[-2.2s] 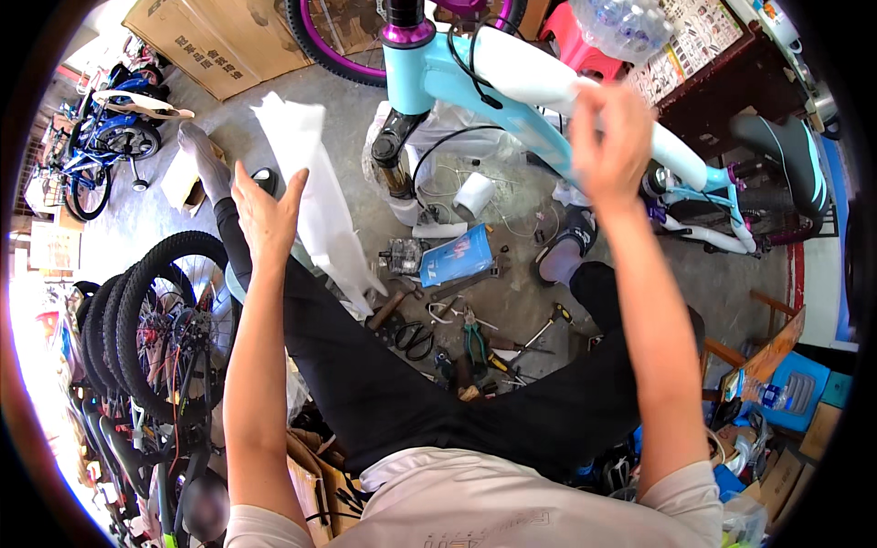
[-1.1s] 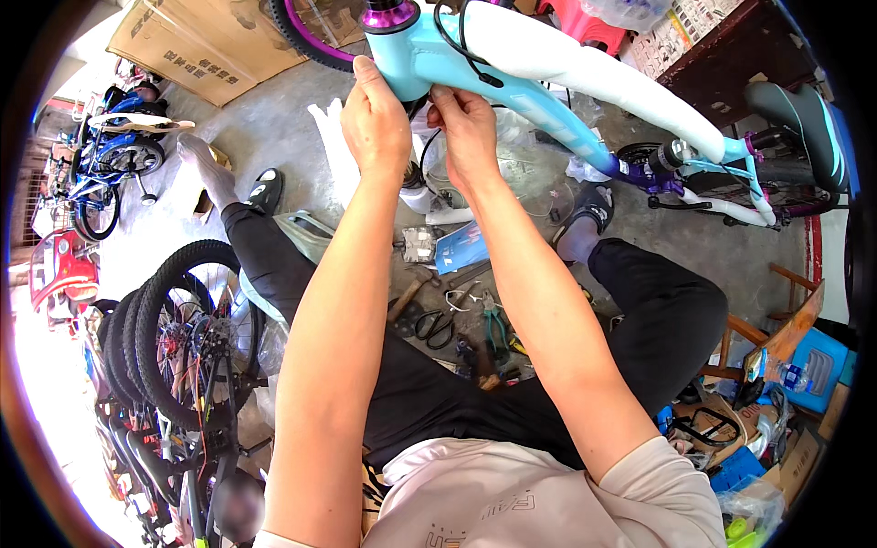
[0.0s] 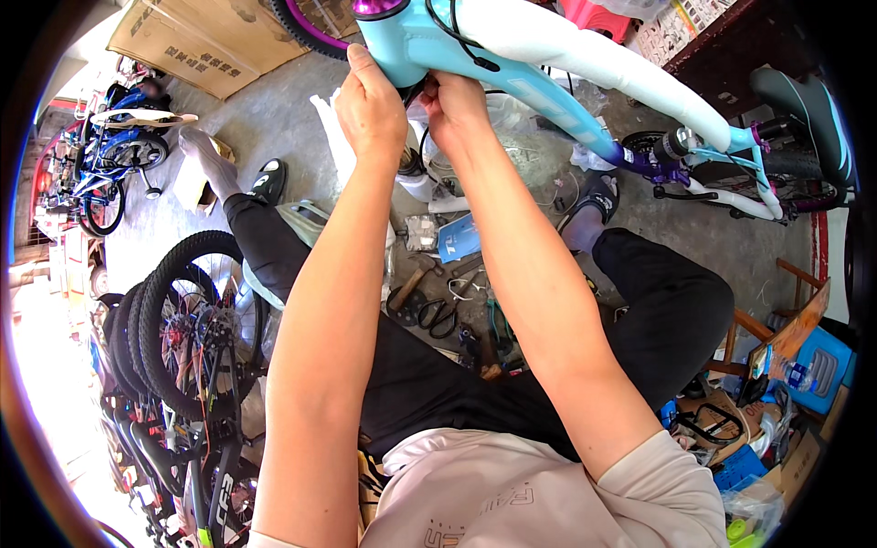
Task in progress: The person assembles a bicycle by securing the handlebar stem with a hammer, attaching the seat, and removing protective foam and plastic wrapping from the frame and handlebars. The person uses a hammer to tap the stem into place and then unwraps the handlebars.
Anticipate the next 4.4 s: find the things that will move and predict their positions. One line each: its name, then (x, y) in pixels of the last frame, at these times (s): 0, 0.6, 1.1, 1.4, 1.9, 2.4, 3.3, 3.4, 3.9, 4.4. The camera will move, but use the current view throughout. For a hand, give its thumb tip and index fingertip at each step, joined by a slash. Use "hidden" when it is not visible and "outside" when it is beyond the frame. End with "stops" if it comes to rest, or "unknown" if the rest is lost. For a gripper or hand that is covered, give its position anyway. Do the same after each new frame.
left hand: (352, 45)/(384, 71) (355, 49)/(369, 60) (351, 51)/(365, 66) stops
right hand: (428, 55)/(431, 57) (423, 50)/(425, 50) (436, 72)/(435, 71) (428, 71)/(421, 71) (439, 63)/(430, 64) (437, 71)/(428, 78) (429, 71)/(426, 84) (427, 72)/(426, 84) (436, 78)/(435, 85) (433, 70)/(426, 78)

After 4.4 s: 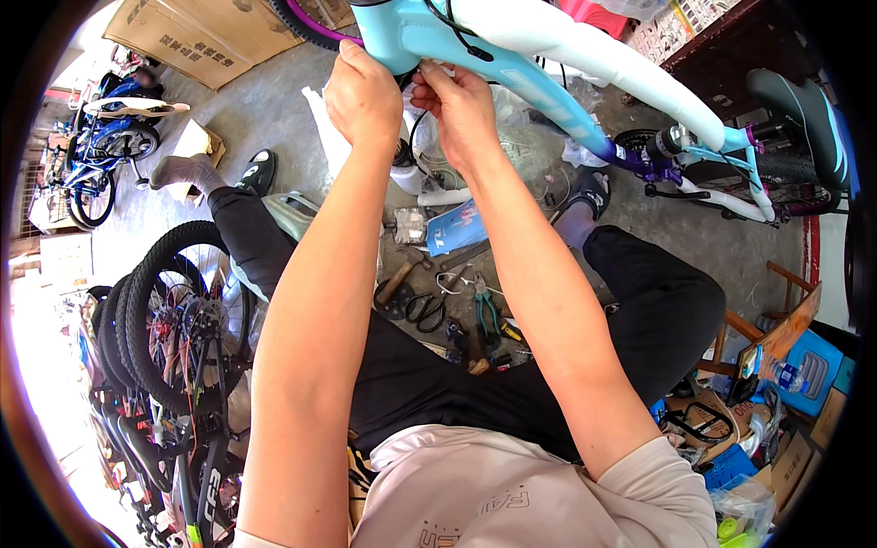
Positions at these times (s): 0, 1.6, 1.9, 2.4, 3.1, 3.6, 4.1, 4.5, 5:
white foam bag: (440, 94) (440, 94) (440, 94) (448, 94) (451, 96) (468, 110) stops
left hand: (346, 40)/(362, 58) (348, 41)/(366, 61) (349, 40)/(366, 60) (351, 41)/(365, 61) (355, 48)/(369, 66) (360, 47)/(377, 64) (367, 47)/(379, 66) stops
right hand: (427, 60)/(419, 68) (500, 117)/(490, 117) (513, 124)/(531, 117) (496, 101)/(508, 102) (495, 109)/(504, 108) (496, 104)/(508, 107) (501, 110)/(525, 114) (496, 120)/(514, 117) (488, 121)/(503, 118)

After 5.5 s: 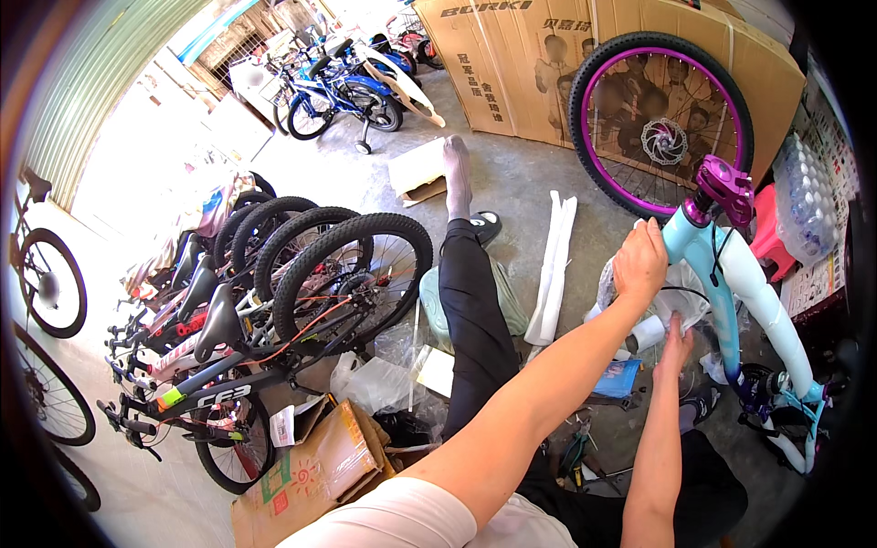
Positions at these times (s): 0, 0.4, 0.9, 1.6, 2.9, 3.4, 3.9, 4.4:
white foam bag: (671, 296) (672, 295) (653, 295) (664, 299) (664, 300) (665, 306) (669, 321) (658, 345)
left hand: (653, 222)/(648, 236) (653, 223)/(648, 235) (644, 215)/(636, 221) stops
right hand: (677, 314)/(679, 311) (672, 317)/(673, 311) (610, 321)/(632, 304) (671, 309)/(672, 302) (659, 324)/(670, 325) (660, 322)/(659, 313) (658, 344)/(662, 332) (638, 375)/(636, 376)

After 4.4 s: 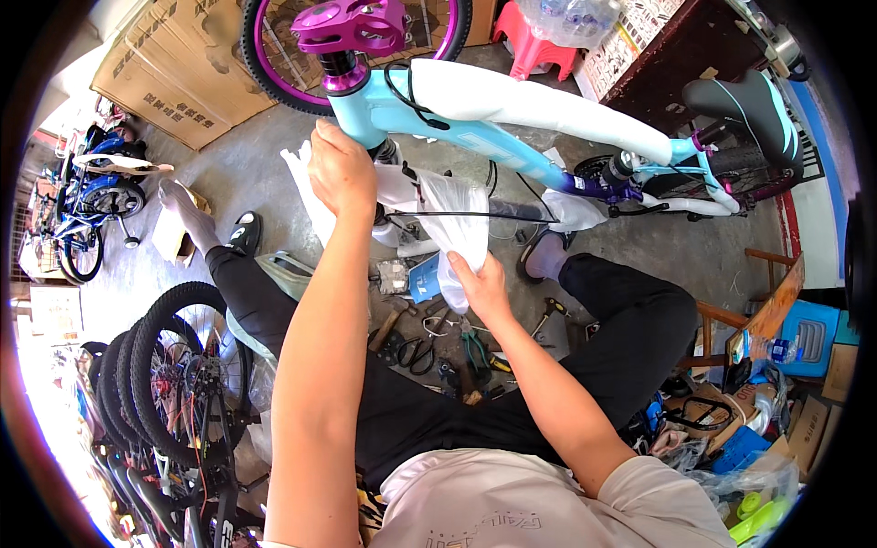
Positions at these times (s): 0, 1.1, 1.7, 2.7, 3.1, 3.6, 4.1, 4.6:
light blue bicycle frame: (541, 121) (535, 116) (539, 114) (552, 117) (569, 135) (554, 148) (569, 191) (573, 192)
wrapped handlebar with purple grips: (502, 208) (502, 208) (502, 208) (502, 208) (502, 208) (455, 200) (501, 176) (510, 120)
white foam bag: (452, 219) (458, 311) stops
white foam bag: (573, 211) (573, 211) (573, 211) (573, 211) (573, 194) (574, 174) (574, 154) (577, 54)
left hand: (324, 121)/(335, 132) (323, 123)/(336, 134) (318, 125)/(326, 134) (449, 219)/(437, 218) (472, 179)/(474, 175) (482, 189)/(487, 191) (488, 192)/(504, 181) (491, 121)/(502, 113)
right hand: (453, 261)/(455, 261) (423, 234)/(423, 207) (558, 197)/(557, 198) (574, 94)/(567, 91) (568, 92)/(572, 101) (569, 163)/(568, 121) (585, 199)/(585, 170) (584, 209)/(580, 176)

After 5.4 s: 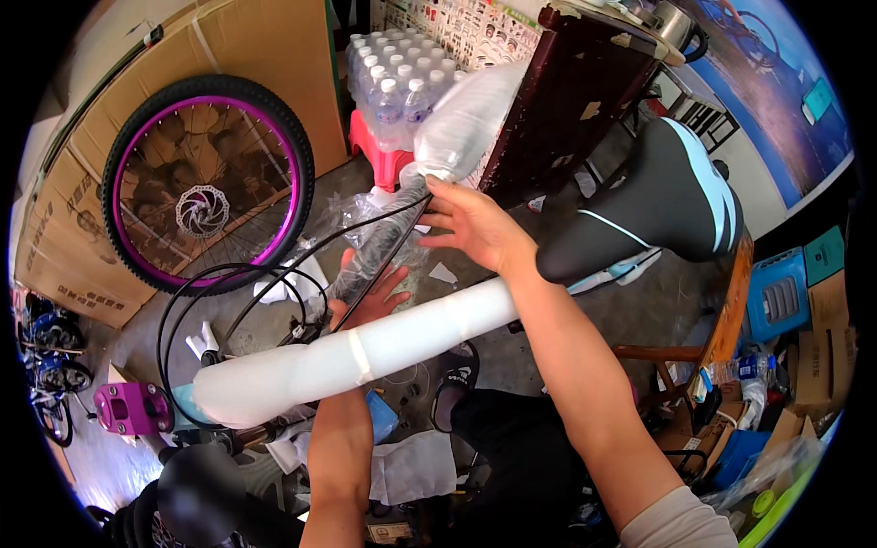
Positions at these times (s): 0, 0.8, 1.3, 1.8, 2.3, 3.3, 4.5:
wrapped handlebar with purple grips: (377, 249) (323, 228) (346, 292) (341, 265) (188, 526) (38, 221) hidden
white foam bag: (469, 121) (428, 24) (561, 14) (555, 156) (671, 255) (424, 57) (66, 131)
left hand: (329, 305)/(351, 248) (357, 435)/(362, 429) (179, 434)/(154, 410) (228, 343)/(193, 321) (210, 336)/(183, 380) (79, 237)/(59, 209) (54, 370)/(42, 370)
right hand: (435, 176)/(416, 184) (359, 120)/(364, 111) (372, 175)/(401, 117) (412, 192)/(434, 147) (369, 250)/(416, 181) (223, 160)/(241, 145) (167, 297)/(165, 254)

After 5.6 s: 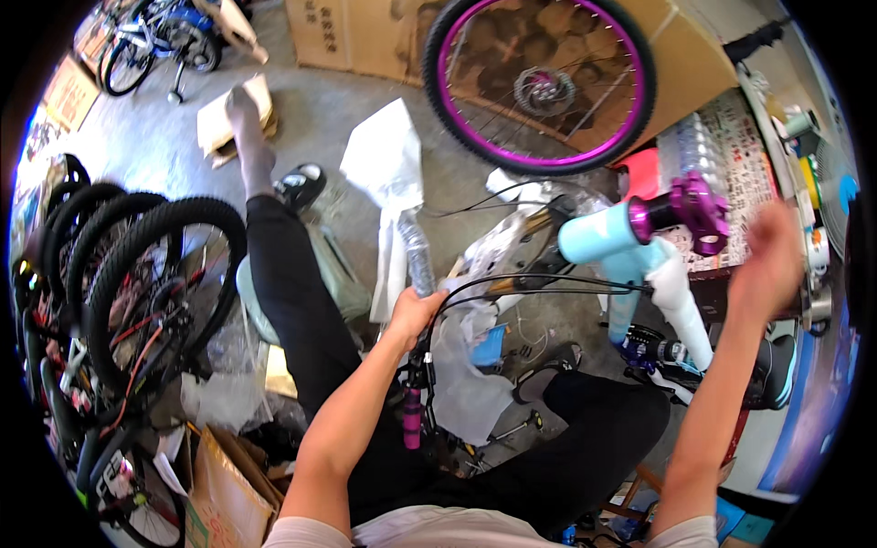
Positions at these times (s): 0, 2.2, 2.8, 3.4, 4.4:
white foam bag: (385, 158) (369, 137) (366, 140) (403, 78) outside
left hand: (446, 290)/(439, 303) (429, 272)/(417, 284) (432, 274)/(424, 288) (432, 281)/(422, 292) (440, 293)/(428, 292)
right hand: (777, 213)/(762, 232) (405, 249)/(397, 199) (393, 145)/(427, 140) outside unknown

